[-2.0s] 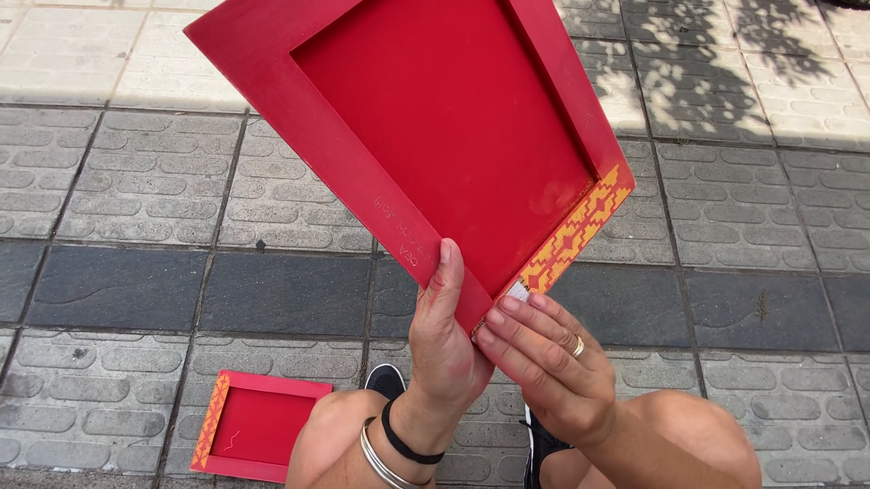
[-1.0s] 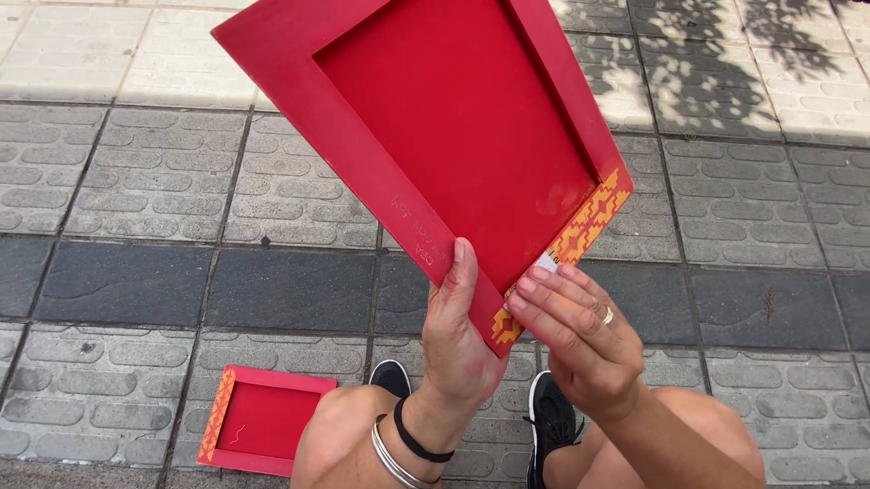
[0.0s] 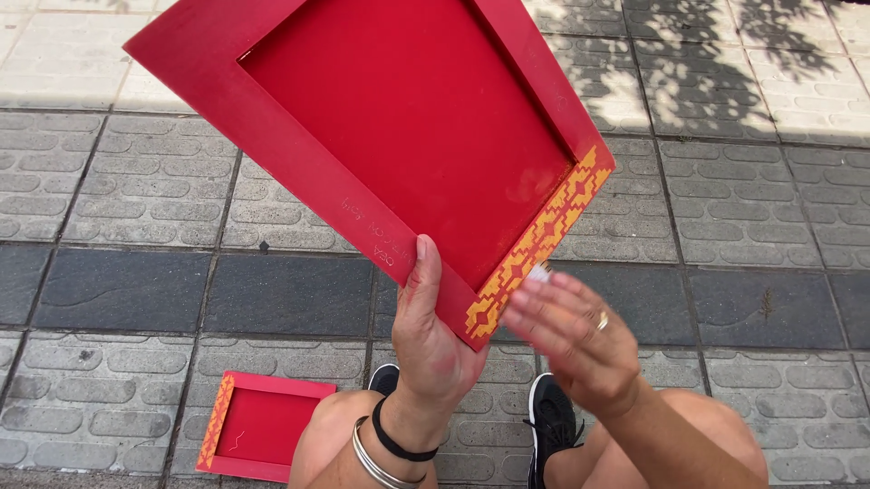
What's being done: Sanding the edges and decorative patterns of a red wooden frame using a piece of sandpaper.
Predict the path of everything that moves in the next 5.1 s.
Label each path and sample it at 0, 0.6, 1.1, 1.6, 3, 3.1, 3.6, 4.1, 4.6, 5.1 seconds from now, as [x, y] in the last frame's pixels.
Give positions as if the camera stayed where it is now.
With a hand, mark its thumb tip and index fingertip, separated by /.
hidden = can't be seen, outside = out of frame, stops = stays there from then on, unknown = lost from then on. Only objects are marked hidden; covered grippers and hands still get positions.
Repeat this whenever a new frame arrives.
red wooden frame with yellow pattern: [415, 120] [424, 124] [428, 126] [427, 126] [439, 127] stops
small piece of sandpaper: [534, 280] [517, 292] [593, 219] [537, 274] [603, 230] [647, 195] [601, 235] [628, 212] [617, 215] [592, 237]
left hand: [419, 250]/[449, 212] [415, 254]/[446, 218] [420, 258]/[440, 218] [418, 261]/[439, 219] [429, 273]/[449, 232] [432, 278]/[452, 237] [424, 277]/[445, 232] [431, 285]/[448, 242] [436, 281]/[453, 238] [424, 265]/[444, 224]
right hand: [520, 331]/[507, 320] [501, 352]/[490, 339] [576, 256]/[566, 245] [528, 329]/[506, 311] [585, 268]/[573, 263] [624, 225]/[616, 211] [586, 280]/[566, 272] [605, 251]/[593, 236] [593, 249]/[586, 235] [577, 272]/[560, 263]

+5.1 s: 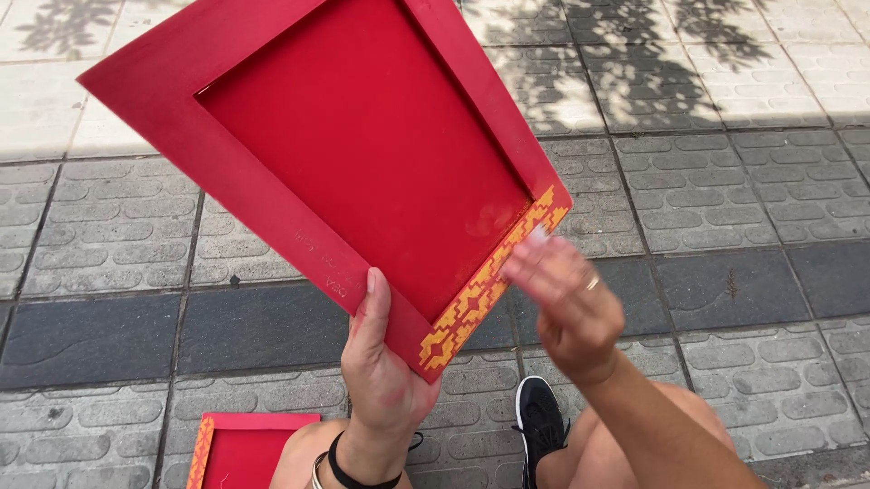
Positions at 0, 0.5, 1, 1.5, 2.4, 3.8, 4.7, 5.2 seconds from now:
red wooden frame with yellow pattern: [372, 147] [352, 142] [333, 138] [340, 134] [359, 130] [374, 133] [386, 127] [465, 142]
small piece of sandpaper: [534, 240] [503, 260] [486, 278] [471, 300] [485, 267] [488, 269] [488, 276] [552, 206]
left hand: [372, 284]/[390, 242] [370, 285]/[389, 244] [358, 282]/[376, 243] [375, 279]/[390, 242] [391, 273]/[402, 237] [392, 273]/[412, 235] [392, 267]/[404, 235] [460, 270]/[462, 226]
right hand: [525, 275]/[507, 269] [488, 305]/[474, 295] [479, 338]/[462, 318] [465, 361]/[443, 343] [478, 310]/[458, 299] [480, 319]/[461, 308] [491, 321]/[454, 306] [563, 211]/[543, 204]

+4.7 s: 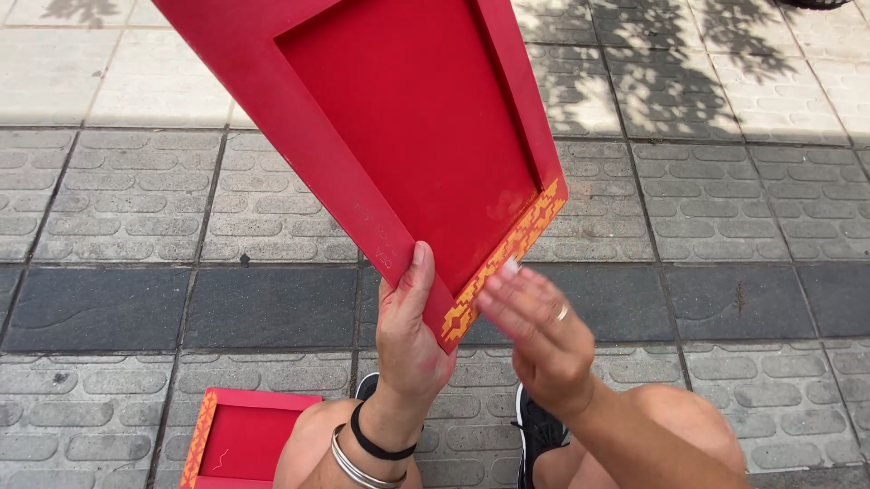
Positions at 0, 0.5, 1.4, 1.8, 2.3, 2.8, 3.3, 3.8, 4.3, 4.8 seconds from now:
red wooden frame with yellow pattern: [415, 111] [499, 132] [526, 143] [521, 142] [515, 143] [526, 143] [513, 143] [516, 146] [519, 148] [512, 146]
small piece of sandpaper: [507, 272] [576, 206] [580, 241] [571, 264] [565, 279] [545, 323] [544, 322] [556, 301] [556, 298] [570, 284]
left hand: [409, 255]/[420, 224] [482, 263]/[486, 219] [510, 267]/[507, 203] [505, 264]/[504, 202] [502, 262]/[504, 206] [512, 264]/[512, 205] [502, 262]/[505, 206] [505, 262]/[511, 215] [505, 262]/[517, 223] [492, 265]/[510, 231]
right hand: [507, 317]/[470, 299] [587, 212]/[567, 204] [581, 233]/[558, 221] [572, 253]/[543, 240] [560, 265]/[536, 255] [525, 298]/[507, 293] [520, 299]/[503, 295] [540, 275]/[523, 269] [538, 271]/[525, 269] [565, 264]/[541, 256]

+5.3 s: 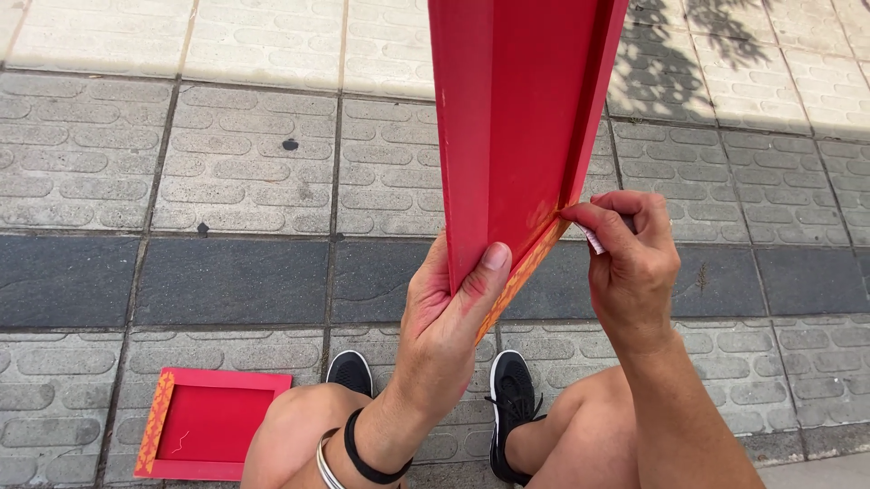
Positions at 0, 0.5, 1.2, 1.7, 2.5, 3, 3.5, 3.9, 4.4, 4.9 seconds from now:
red wooden frame with yellow pattern: [527, 120] [515, 115] [536, 118] [535, 113] [530, 114] [491, 105] [444, 101] [422, 100] [436, 113] [471, 127]
small piece of sandpaper: [593, 238] [633, 226] [578, 253] [558, 297] [550, 304] [574, 281] [568, 263] [551, 273] [507, 294] [599, 258]
left hand: [495, 260]/[512, 213] [495, 261]/[508, 216] [506, 265]/[521, 211] [505, 262]/[519, 211] [500, 259]/[514, 210] [471, 250]/[490, 211] [414, 234]/[447, 206] [408, 236]/[435, 205] [424, 238]/[445, 212] [458, 249]/[481, 211]
right hand: [589, 218]/[568, 209] [616, 202]/[613, 198] [571, 233]/[555, 226] [538, 264]/[529, 264] [528, 270]/[519, 267] [550, 250]/[546, 251] [554, 249]/[550, 226] [546, 256]/[527, 238] [488, 315]/[467, 293] [630, 243]/[615, 226]

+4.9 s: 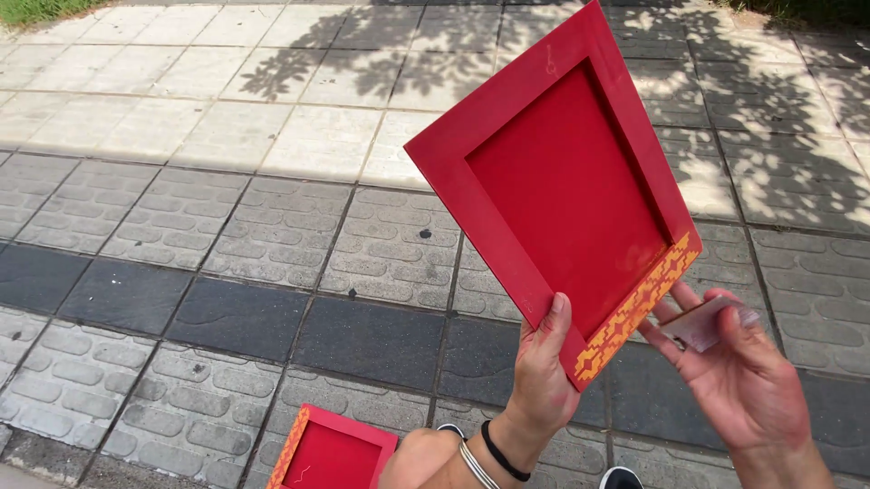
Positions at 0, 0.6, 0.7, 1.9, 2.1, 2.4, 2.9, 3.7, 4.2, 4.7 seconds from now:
red wooden frame with yellow pattern: [571, 204] [575, 237] [570, 238] [512, 199] [504, 197] [507, 193] [498, 190] [501, 191] stops
small piece of sandpaper: [699, 323] [712, 275] [724, 276] [574, 291] [612, 268] [619, 267] [569, 297] [598, 293] [610, 280] [617, 276]
left hand: [557, 301]/[578, 271] [554, 324]/[556, 319] [557, 323]/[561, 307] [520, 273]/[514, 245] [526, 276]/[494, 248] [535, 280]/[495, 247] [522, 282]/[491, 254] [521, 277]/[490, 247] [523, 274]/[487, 245] [542, 288]/[501, 254]
right hand: [733, 312]/[714, 294] [712, 272]/[698, 257] [729, 271]/[712, 254] [564, 311]/[559, 274] [613, 276]/[598, 246] [626, 274]/[607, 243] [574, 310]/[544, 285] [594, 295]/[570, 269] [610, 286]/[581, 260] [622, 274]/[597, 254]

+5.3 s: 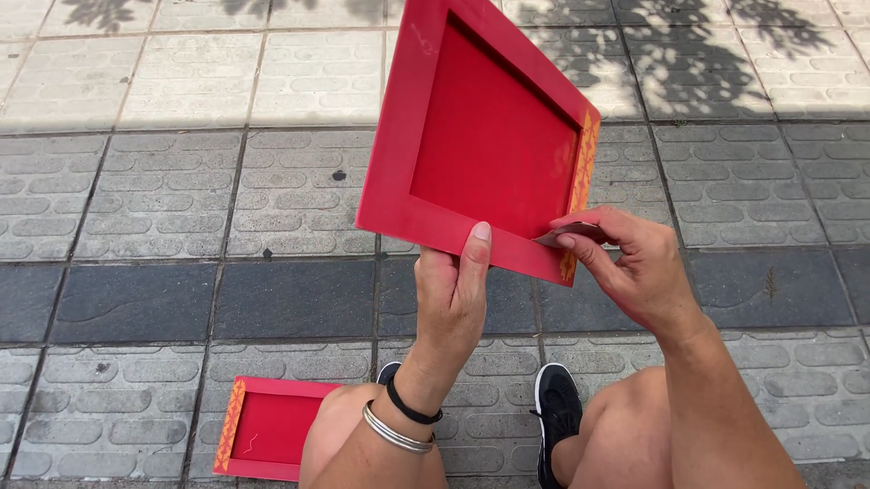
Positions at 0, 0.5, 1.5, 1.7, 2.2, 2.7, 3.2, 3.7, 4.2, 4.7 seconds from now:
red wooden frame with yellow pattern: [492, 143] [504, 167] [518, 190] [519, 195] [498, 181] [517, 196] [567, 228] [610, 258] [610, 260] [605, 253]
small piece of sandpaper: [571, 235] [534, 284] [533, 274] [535, 274] [527, 283] [532, 281] [565, 261] [613, 236] stops
left hand: [479, 245]/[473, 211] [451, 193]/[449, 188] [460, 192]/[468, 210] [462, 194]/[471, 214] [436, 185]/[447, 205] [451, 194]/[461, 216] [509, 220]/[515, 242] [562, 259]/[554, 271] [566, 260]/[561, 272] [563, 255]/[561, 277]
right hand: [562, 238]/[553, 229] [520, 283]/[525, 298] [512, 270]/[518, 289] [514, 272]/[518, 285] [510, 287]/[516, 296] [510, 278]/[518, 293] [543, 249]/[545, 269] [593, 229]/[593, 224] [602, 223]/[605, 217] [598, 227]/[596, 231]

